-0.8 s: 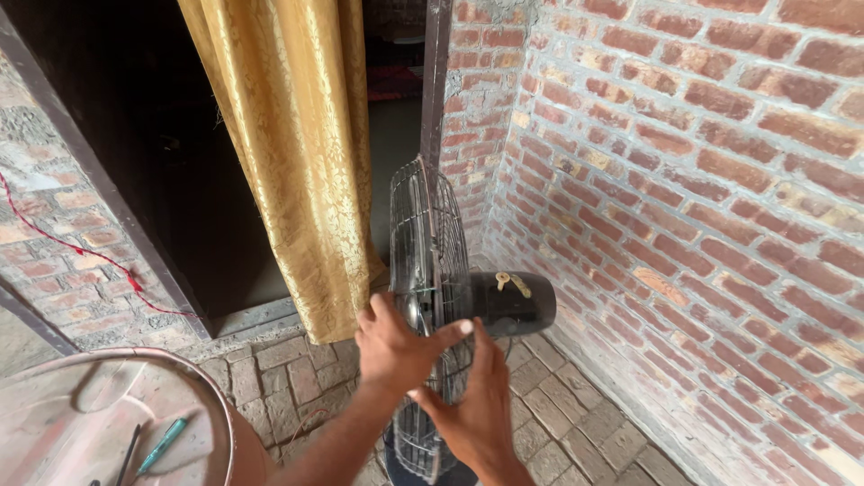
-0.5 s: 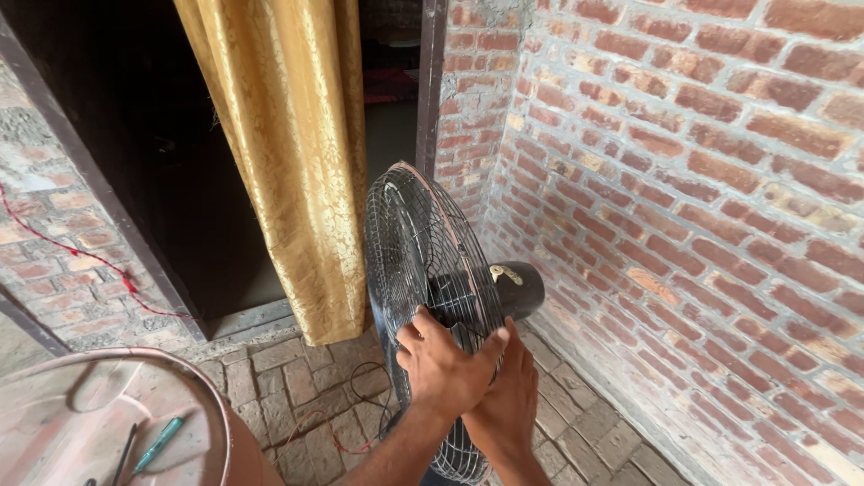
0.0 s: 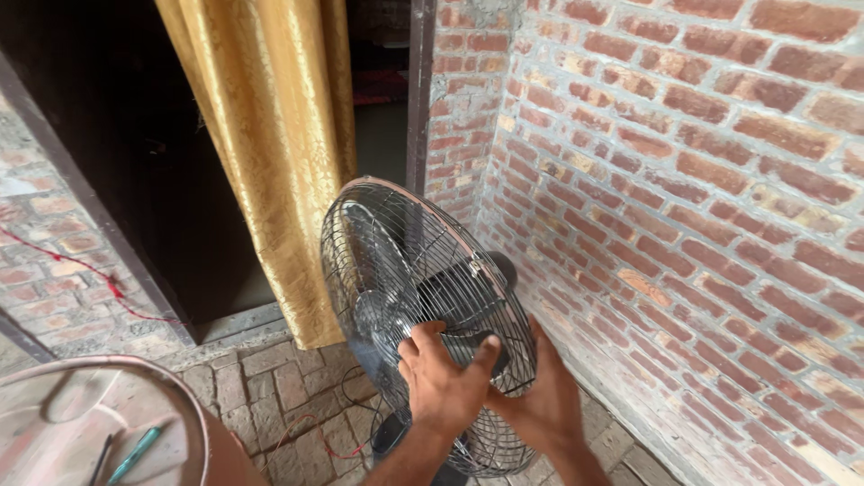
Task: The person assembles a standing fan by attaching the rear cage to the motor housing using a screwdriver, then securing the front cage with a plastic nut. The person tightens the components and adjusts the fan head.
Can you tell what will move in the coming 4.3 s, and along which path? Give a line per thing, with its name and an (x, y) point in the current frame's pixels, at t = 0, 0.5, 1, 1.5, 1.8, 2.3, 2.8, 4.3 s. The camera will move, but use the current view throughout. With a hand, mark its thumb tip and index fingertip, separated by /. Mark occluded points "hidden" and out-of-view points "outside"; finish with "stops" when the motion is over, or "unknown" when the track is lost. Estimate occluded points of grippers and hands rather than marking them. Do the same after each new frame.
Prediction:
black standing fan with wire cage: (421, 324) (438, 322) (445, 326) (449, 336) stops
left hand: (494, 346)/(434, 329) (452, 362)/(411, 342) (440, 367)/(394, 347) (414, 401)/(368, 349) (392, 468)/(356, 370) outside/(378, 392) outside/(367, 393) unknown
right hand: (478, 388)/(540, 314) (559, 355)/(578, 303) (596, 350)/(614, 324) (538, 411)/(575, 370) outside/(550, 439) outside/(553, 434) outside/(562, 423) outside/(581, 428)

